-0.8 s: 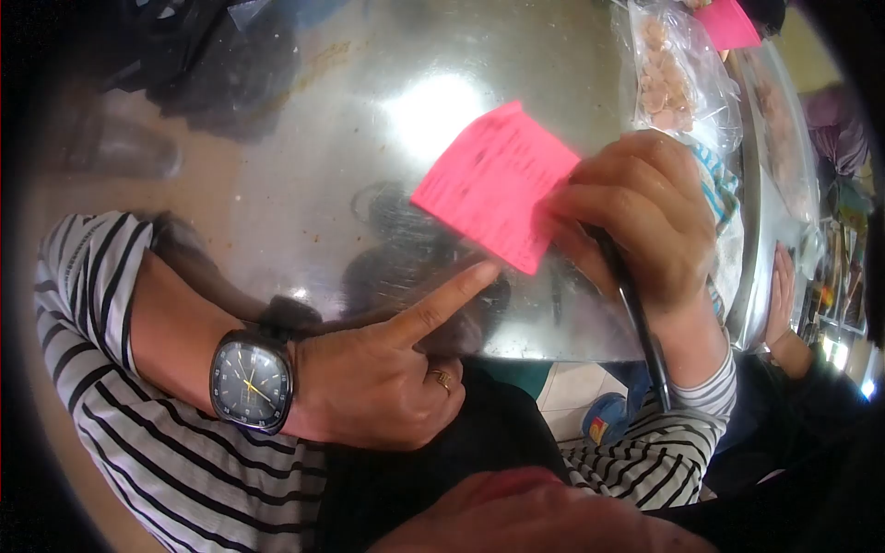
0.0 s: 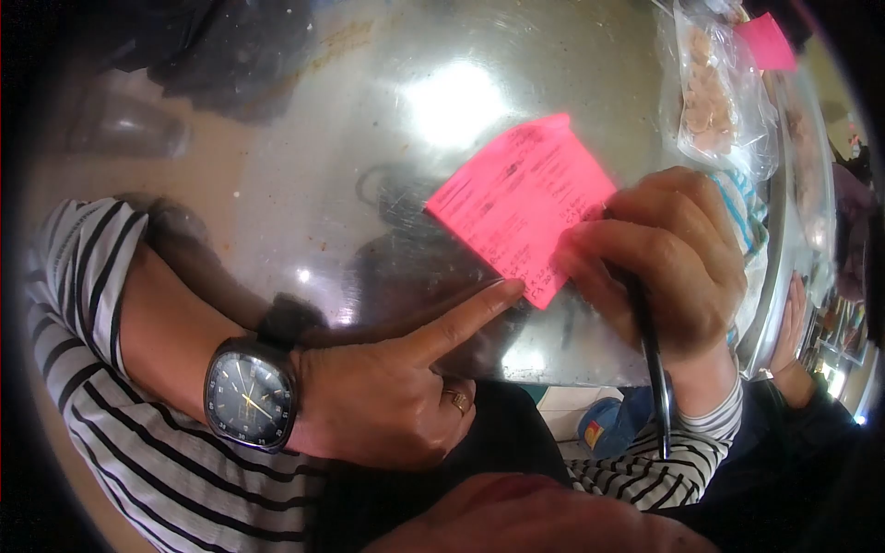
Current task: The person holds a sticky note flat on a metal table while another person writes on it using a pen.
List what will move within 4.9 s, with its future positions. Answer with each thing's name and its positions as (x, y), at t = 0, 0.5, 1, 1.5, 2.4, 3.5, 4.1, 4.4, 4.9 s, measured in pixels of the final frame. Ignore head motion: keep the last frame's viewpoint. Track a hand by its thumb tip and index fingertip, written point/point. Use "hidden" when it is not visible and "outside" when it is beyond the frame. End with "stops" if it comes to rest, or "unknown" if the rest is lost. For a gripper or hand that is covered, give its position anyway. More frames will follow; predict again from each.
pink sticky note with handwriting: (523, 206) (538, 216) (548, 215) (548, 212) (557, 215) (544, 206) (538, 208) stops
black pen: (649, 339) (668, 346) (654, 345) (649, 350) (674, 358) (664, 343) (678, 338) (713, 318) (686, 289)
left hand: (440, 395)/(400, 396) (441, 401)/(412, 403) (453, 394)/(424, 386) (452, 392)/(432, 386) (454, 395)/(433, 388) (434, 395)/(437, 374) (439, 363)/(542, 398) (435, 375)/(549, 391) (426, 370)/(490, 371)
right hand: (574, 252)/(603, 227) (595, 262)/(623, 240) (592, 271)/(616, 248) (594, 271)/(611, 248) (618, 299)/(621, 264) (592, 331)/(631, 306) (602, 327)/(649, 298) (646, 300)/(694, 266) (602, 272)/(630, 247)

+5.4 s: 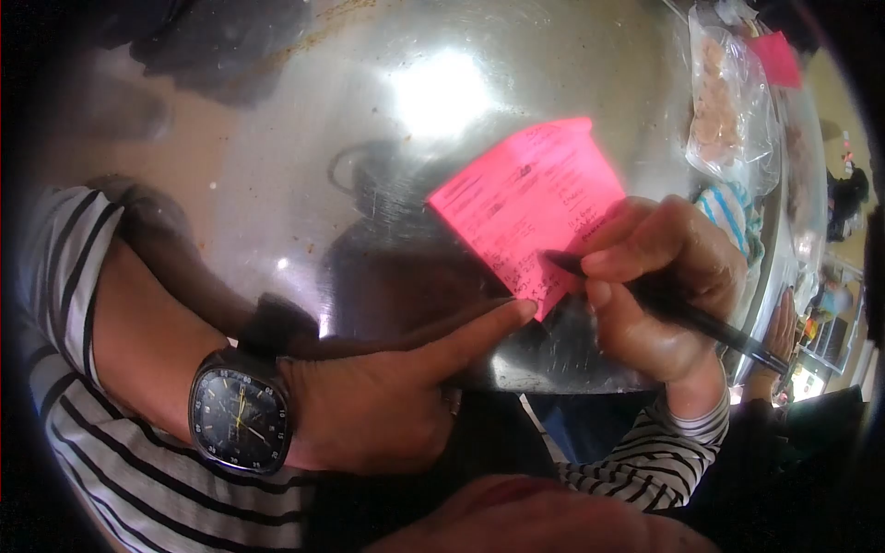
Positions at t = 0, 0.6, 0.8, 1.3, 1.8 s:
black pen: (673, 307) (680, 312) (687, 309) (691, 317) (687, 317)
right hand: (588, 297)/(614, 278) (594, 298)/(619, 285) (600, 288)/(628, 276) (603, 299)/(634, 293) (600, 302)/(627, 295)

